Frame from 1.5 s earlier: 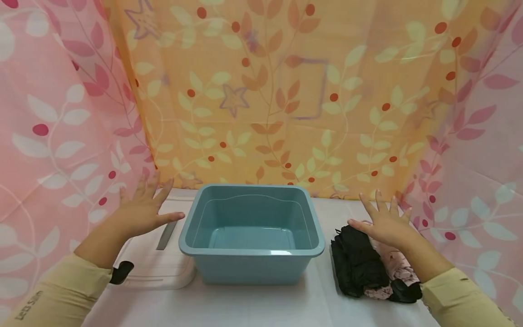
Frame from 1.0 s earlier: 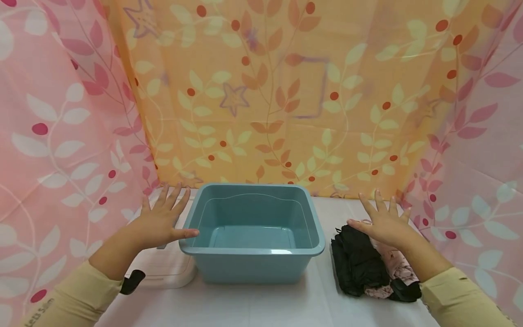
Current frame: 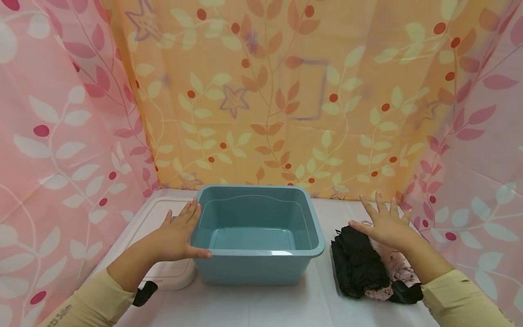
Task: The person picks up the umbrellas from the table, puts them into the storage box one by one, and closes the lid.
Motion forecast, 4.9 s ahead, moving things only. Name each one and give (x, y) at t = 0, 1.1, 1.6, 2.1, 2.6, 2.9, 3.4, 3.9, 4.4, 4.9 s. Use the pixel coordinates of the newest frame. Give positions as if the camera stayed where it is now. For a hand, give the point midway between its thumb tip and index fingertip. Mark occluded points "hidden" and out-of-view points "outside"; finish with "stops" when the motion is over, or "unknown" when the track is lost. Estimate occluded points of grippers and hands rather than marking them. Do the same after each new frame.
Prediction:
pink folded umbrella with small dark marks: (392, 257) (392, 257) (392, 257) (392, 257) (392, 257) (390, 250) (390, 251) (391, 247) (385, 227) (369, 208)
right hand: (358, 209) (375, 209) (397, 215) (399, 231) (398, 244) (395, 246) (391, 252) (396, 248) (390, 229) (372, 208)

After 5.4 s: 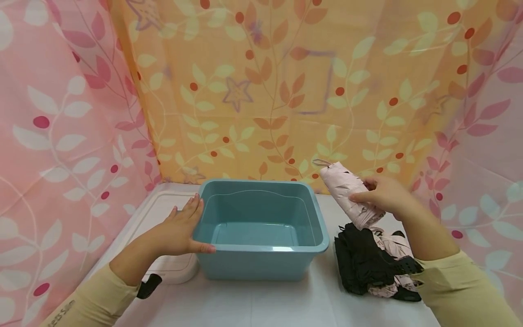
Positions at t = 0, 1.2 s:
pink folded umbrella with small dark marks: (351, 194) (253, 197)
right hand: (352, 195) (255, 197)

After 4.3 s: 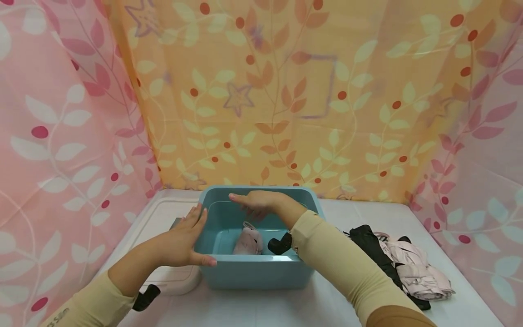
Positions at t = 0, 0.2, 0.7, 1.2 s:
right hand: (234, 205) (243, 197) (267, 180) (319, 174)

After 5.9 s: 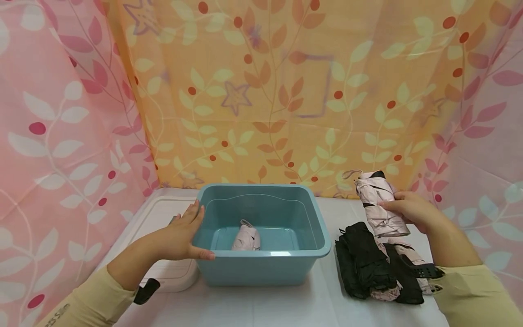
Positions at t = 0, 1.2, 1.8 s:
pink folded umbrella with black handle: (382, 205) (299, 186) (267, 193)
right hand: (381, 205) (298, 188) (267, 194)

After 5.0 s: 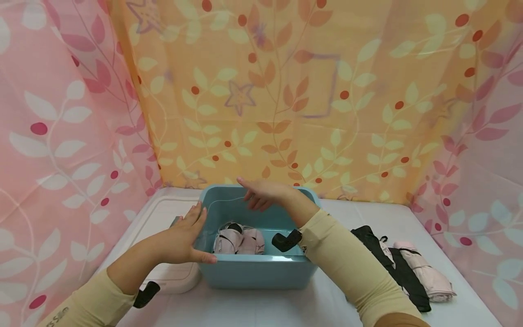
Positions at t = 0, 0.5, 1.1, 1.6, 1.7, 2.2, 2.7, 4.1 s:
right hand: (238, 192) (267, 178) (322, 172) (357, 184) (362, 187) (396, 215) (421, 247) (428, 275)

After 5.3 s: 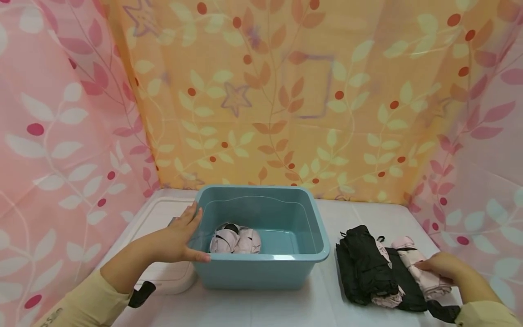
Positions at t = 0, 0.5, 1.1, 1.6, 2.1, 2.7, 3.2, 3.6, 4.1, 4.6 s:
pink folded umbrella with pink handle: (421, 268) (421, 248) (422, 221) (382, 192) (321, 188) (271, 204) (267, 207) (270, 218) (271, 227) (275, 242)

